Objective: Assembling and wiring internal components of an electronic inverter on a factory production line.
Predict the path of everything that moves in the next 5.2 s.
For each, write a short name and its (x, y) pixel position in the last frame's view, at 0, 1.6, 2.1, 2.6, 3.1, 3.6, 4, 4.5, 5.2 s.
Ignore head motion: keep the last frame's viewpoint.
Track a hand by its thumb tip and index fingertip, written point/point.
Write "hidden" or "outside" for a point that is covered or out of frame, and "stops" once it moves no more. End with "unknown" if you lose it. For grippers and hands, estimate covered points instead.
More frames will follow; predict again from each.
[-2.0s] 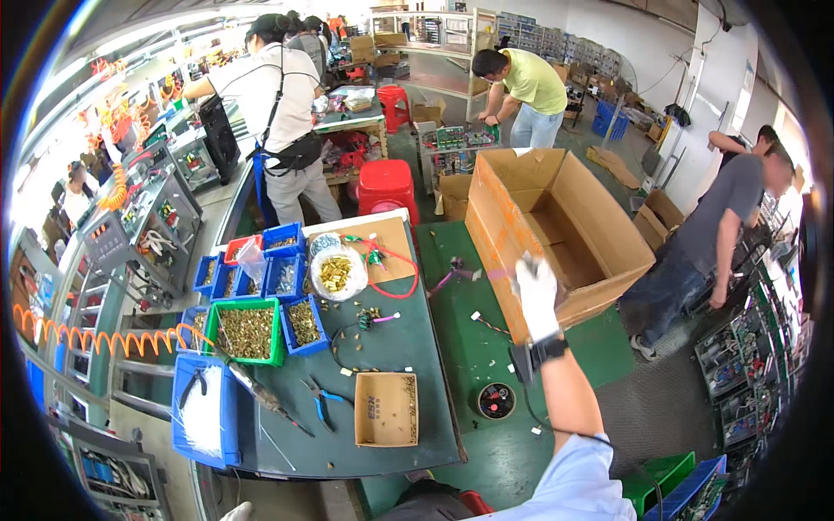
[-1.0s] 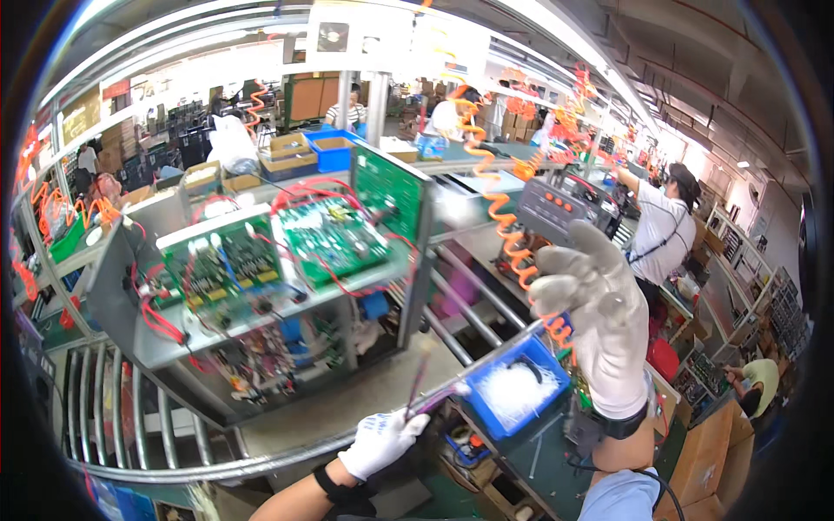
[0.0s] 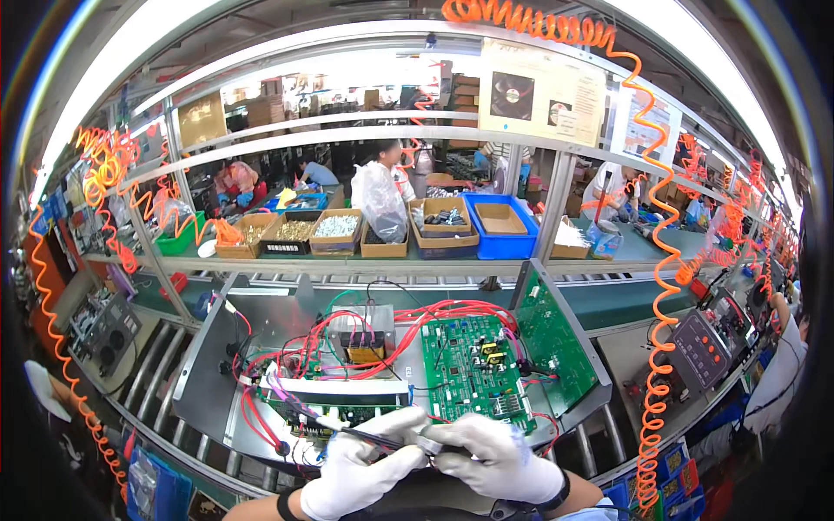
purple-sleeved wire harness with white connectors: (370, 439) (396, 387) (385, 386) (378, 375) (375, 365) (368, 444) (388, 458) (398, 411) (410, 413)
left hand: (414, 452)/(418, 418) (349, 432)/(360, 395) (351, 429)/(356, 397) (356, 410)/(358, 381) (338, 384)/(321, 322) (341, 481)/(329, 425) (337, 478)/(356, 472) (298, 415)/(283, 370) (317, 425)/(307, 376)
right hand: (435, 461)/(428, 437) (435, 334)/(441, 331) (432, 333)/(438, 335) (428, 330)/(435, 336) (408, 321)/(399, 305) (395, 460)/(397, 446) (357, 492)/(349, 476) (330, 431)/(338, 431) (335, 429)/(338, 429)

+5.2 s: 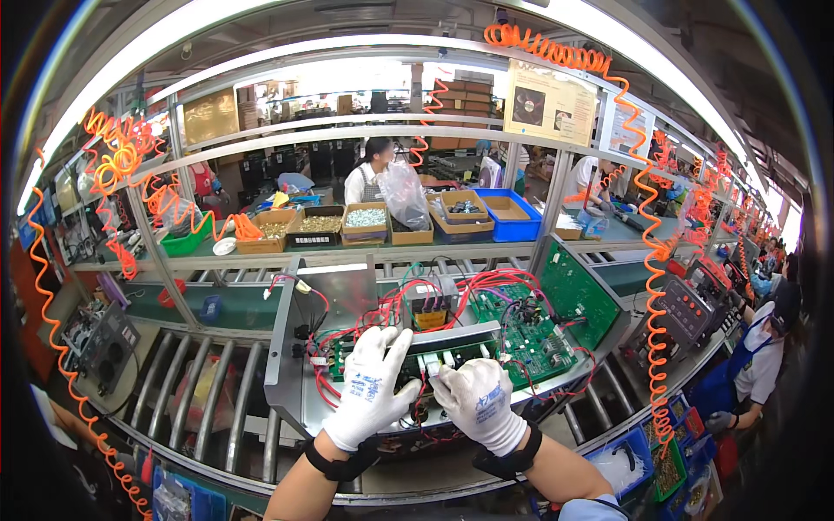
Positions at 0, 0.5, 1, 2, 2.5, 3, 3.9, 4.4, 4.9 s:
purple-sleeved wire harness with white connectors: (500, 349) (501, 354) (502, 351) (505, 367) stops
left hand: (413, 384)/(409, 333) (417, 385)/(420, 354) (419, 391)/(418, 339) (417, 376)/(404, 337) (441, 411)/(451, 380) (411, 369)/(422, 363) (470, 309)/(489, 301) unknown
right hand: (436, 381)/(443, 377) (444, 399)/(452, 386) (436, 380)/(446, 379) (555, 345)/(560, 328) (514, 319)/(511, 300) (508, 302)/(501, 301) outside unknown

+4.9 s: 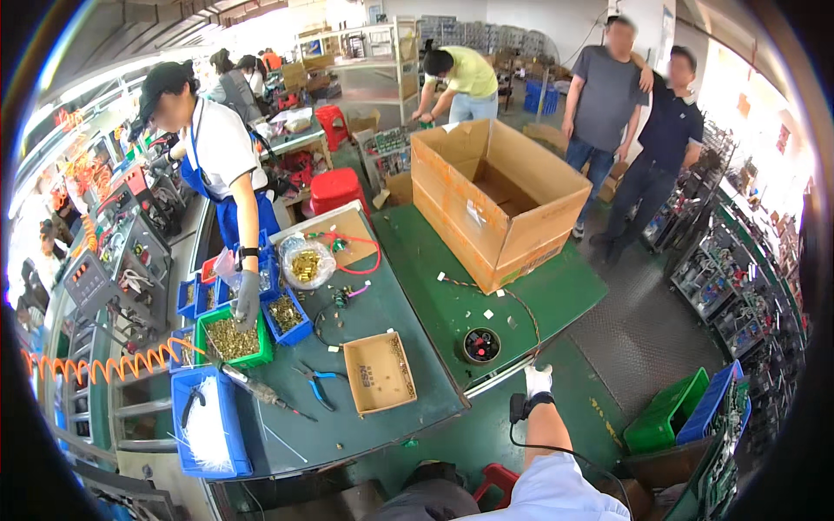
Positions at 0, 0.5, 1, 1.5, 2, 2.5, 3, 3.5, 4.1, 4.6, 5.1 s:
multicolored twisted cable with white connectors: (520, 303) (543, 257) (402, 482) hidden hidden hidden hidden hidden hidden hidden hidden
right hand: (527, 367)/(548, 364) (555, 253)/(552, 236) (245, 482)/(233, 483) unknown

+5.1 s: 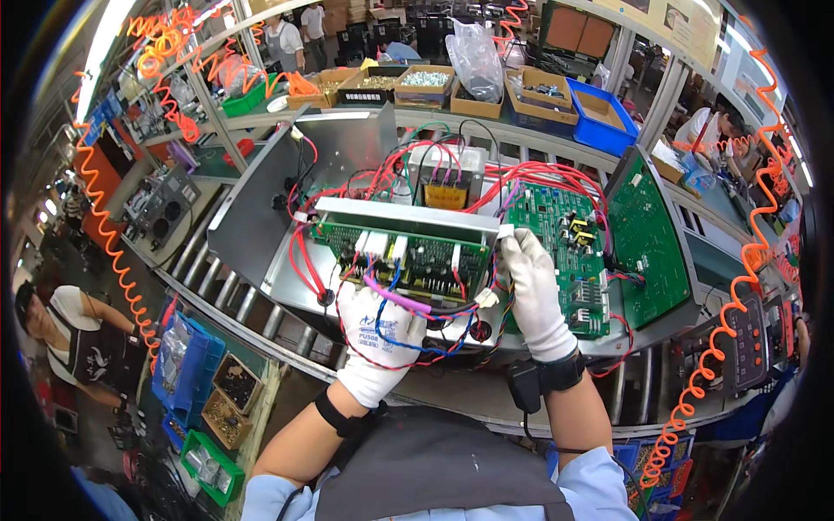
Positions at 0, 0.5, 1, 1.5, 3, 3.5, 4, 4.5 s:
multicolored twisted cable with white connectors: (502, 293) (505, 307) (512, 300) (556, 340) (515, 321) (559, 360) (553, 429) (563, 449)
left hand: (420, 317)/(421, 302) (418, 311)/(414, 317) (340, 327)/(352, 300) (204, 221)/(197, 191) (225, 193)/(234, 184) (287, 316)/(325, 293) (432, 402)/(437, 395) (469, 413)/(502, 406)
right hand: (504, 238)/(496, 241) (501, 240)/(491, 244) (520, 294)/(509, 282) (565, 335)/(561, 335) (505, 322)/(508, 309) (575, 332)/(572, 318) (699, 447)/(702, 432) (682, 481)/(690, 471)

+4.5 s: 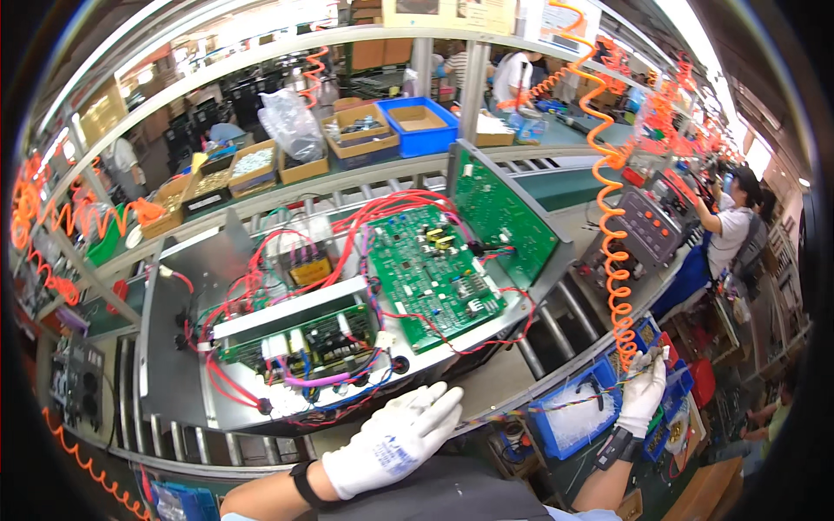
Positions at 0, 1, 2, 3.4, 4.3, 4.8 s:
multicolored twisted cable with white connectors: (534, 409) (470, 394) (501, 389) (494, 419) (519, 360) (522, 354)
left hand: (435, 433)/(456, 412) (442, 424)/(466, 392) (407, 392)/(411, 374) (393, 384)/(399, 382) (416, 377)/(416, 371) (431, 387)/(433, 382)
right hand: (662, 357)/(662, 347) (466, 399)/(459, 394) (521, 345)/(518, 341) (598, 307)/(595, 298) (571, 266)/(573, 247) (505, 212)/(512, 209)

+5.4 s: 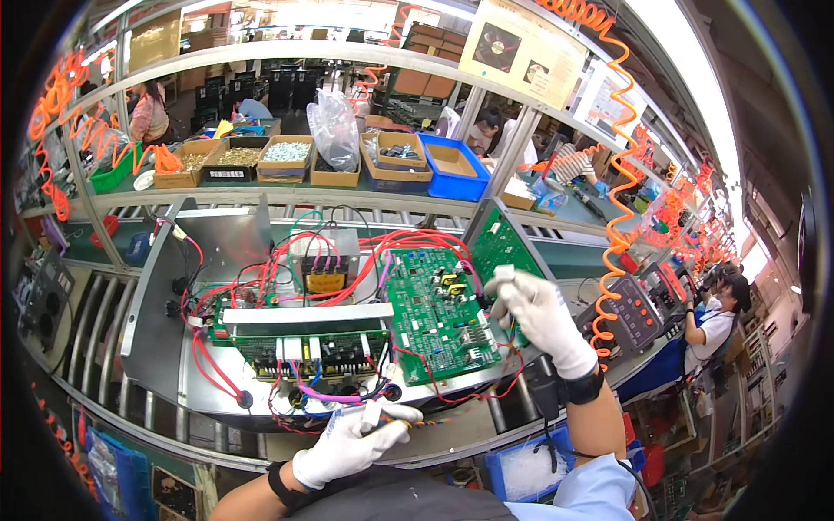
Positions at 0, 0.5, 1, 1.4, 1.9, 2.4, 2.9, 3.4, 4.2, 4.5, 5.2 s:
multicolored twisted cable with white connectors: (489, 388) (498, 368) (474, 343) (401, 452) (358, 434) (367, 434) (389, 424) (370, 409) (388, 382) (379, 381) (416, 392)
left hand: (402, 430)/(413, 419) (374, 398)/(384, 388) (344, 478)/(355, 460) (372, 458)/(382, 444) (370, 439)/(358, 449) (369, 434)/(361, 444) (388, 432)/(381, 444) (368, 424)/(367, 423) (384, 392)/(377, 379) (369, 396)/(368, 382) (391, 407)/(391, 381)
right hand: (507, 284)/(496, 288) (515, 249)/(519, 250) (563, 251)/(530, 242) (439, 431)/(405, 429) (438, 424)/(431, 410) (392, 417)/(416, 376) (407, 413)/(403, 380) (415, 402)/(405, 380) (414, 412)/(408, 390) (432, 410)/(439, 379) (457, 385)/(462, 382)

